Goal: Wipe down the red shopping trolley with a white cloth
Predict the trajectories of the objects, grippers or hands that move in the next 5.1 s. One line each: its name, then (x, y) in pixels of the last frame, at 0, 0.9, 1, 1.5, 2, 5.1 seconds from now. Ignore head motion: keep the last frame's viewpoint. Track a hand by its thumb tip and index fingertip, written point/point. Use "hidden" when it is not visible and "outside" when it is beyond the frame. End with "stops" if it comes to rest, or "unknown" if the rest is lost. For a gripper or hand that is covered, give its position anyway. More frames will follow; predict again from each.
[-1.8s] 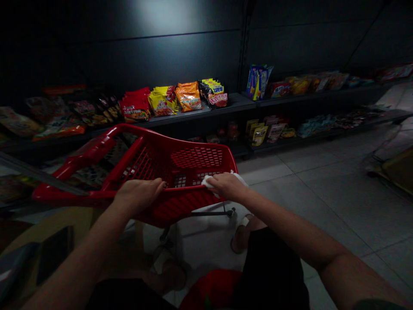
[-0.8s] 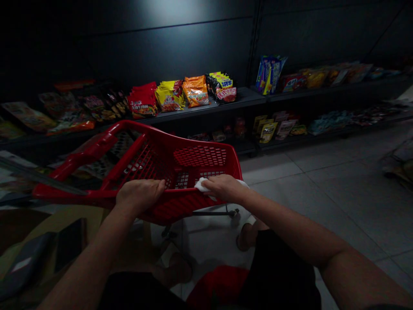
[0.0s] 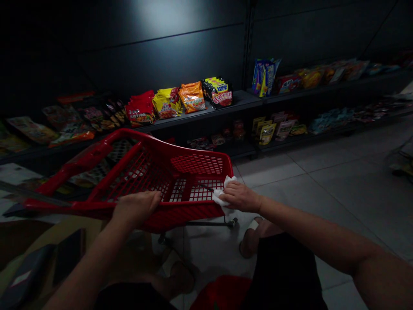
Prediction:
red shopping trolley: (155, 179) (153, 176) (157, 178) (163, 172) (164, 170) (160, 176)
white cloth: (222, 195) (206, 213) (207, 215) (208, 213) (240, 174) hidden
left hand: (157, 198)/(157, 203) (172, 203)/(167, 211) (170, 204)/(167, 212) (172, 202)/(168, 210) (183, 196)/(180, 202) (210, 210)/(202, 213)
right hand: (223, 205)/(220, 198) (210, 222)/(207, 219) (209, 227)/(207, 223) (211, 224)/(206, 222) (242, 170)/(240, 164) unknown

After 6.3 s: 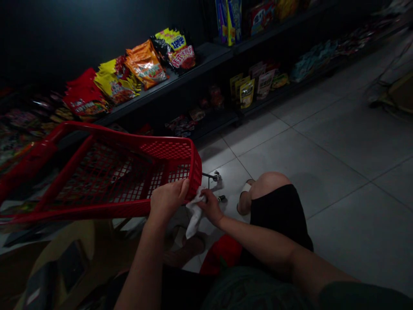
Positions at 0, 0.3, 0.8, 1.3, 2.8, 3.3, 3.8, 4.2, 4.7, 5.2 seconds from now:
red shopping trolley: (119, 175) (120, 173) (119, 174) (121, 177) (121, 170) (122, 172) (116, 172) (126, 184) (141, 188) (152, 184)
white cloth: (194, 214) (197, 212) (200, 203) (208, 176) (202, 196) (204, 190) (216, 158) (183, 154) (182, 159) (201, 164)
left hand: (187, 181)/(183, 189) (188, 180)/(184, 186) (190, 183)/(187, 188) (195, 195)/(193, 199) (183, 200)/(183, 202) (185, 200)/(184, 201) (186, 204)/(189, 205) (190, 220)/(193, 219) (188, 238)/(187, 239) (170, 225)/(180, 219)
right hand: (198, 201)/(199, 195) (198, 199)/(200, 194) (199, 186)/(199, 183) (207, 158)/(207, 156) (204, 186)/(204, 181) (207, 177)/(204, 173) (212, 156)/(207, 152) (188, 154)/(178, 146) (191, 159)/(182, 149) (210, 169)/(198, 153)

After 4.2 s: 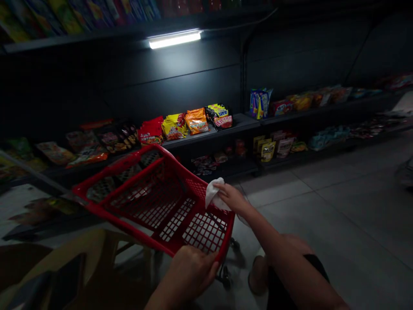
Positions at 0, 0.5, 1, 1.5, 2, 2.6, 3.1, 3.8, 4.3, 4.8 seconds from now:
red shopping trolley: (169, 207) (177, 214) (191, 213) (192, 217) (195, 221) (193, 212) (194, 212) (193, 215) (194, 218) (192, 220)
white cloth: (215, 193) (213, 197) (231, 206) (206, 243) (177, 202) (182, 228) (180, 223) (176, 217) (178, 225) (182, 227)
left hand: (213, 264)/(215, 264) (208, 286)/(207, 288) (199, 261)/(205, 258) (175, 254)/(174, 230) (162, 196)/(152, 188) (161, 209)/(155, 194) (164, 211)/(156, 194) (167, 211)/(153, 195) (162, 206)/(152, 197) (159, 205)/(152, 197)
right hand: (219, 194)/(212, 185) (221, 199)/(215, 189) (238, 214)/(230, 196) (221, 241)/(203, 222) (175, 206)/(177, 194) (175, 212)/(176, 212) unknown

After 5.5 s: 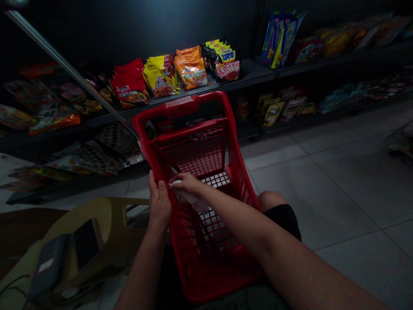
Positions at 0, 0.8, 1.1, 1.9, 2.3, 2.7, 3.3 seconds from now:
red shopping trolley: (200, 194) (202, 191) (201, 190) (199, 188) (198, 184) stops
white cloth: (190, 197) (193, 212) (189, 203) (198, 210) (196, 205) (190, 201) (207, 236)
right hand: (173, 187)/(170, 183) (182, 201)/(178, 194) (177, 189)/(176, 180) (182, 199)/(183, 198) (180, 200)/(180, 196) (173, 190)/(171, 187) (180, 222)/(178, 216)

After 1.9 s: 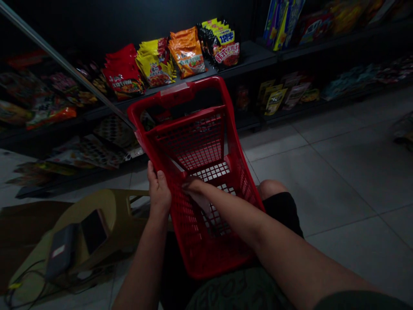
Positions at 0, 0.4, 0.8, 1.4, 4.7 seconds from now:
white cloth: (199, 199) (197, 194) (191, 190) (207, 222) (192, 195)
right hand: (182, 189)/(183, 188) (181, 189)/(181, 186) (173, 180)/(171, 177) (180, 209)/(179, 204) (182, 192)/(182, 188)

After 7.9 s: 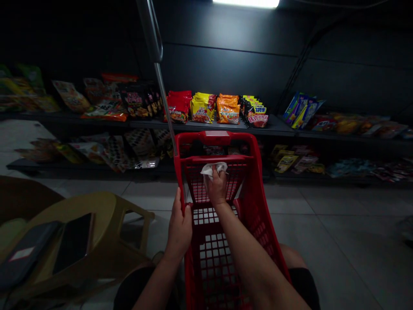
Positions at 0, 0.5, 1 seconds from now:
white cloth: (213, 171) (202, 174) (199, 177)
right hand: (213, 177)/(216, 166) (201, 180)/(204, 169) (199, 186)/(201, 176)

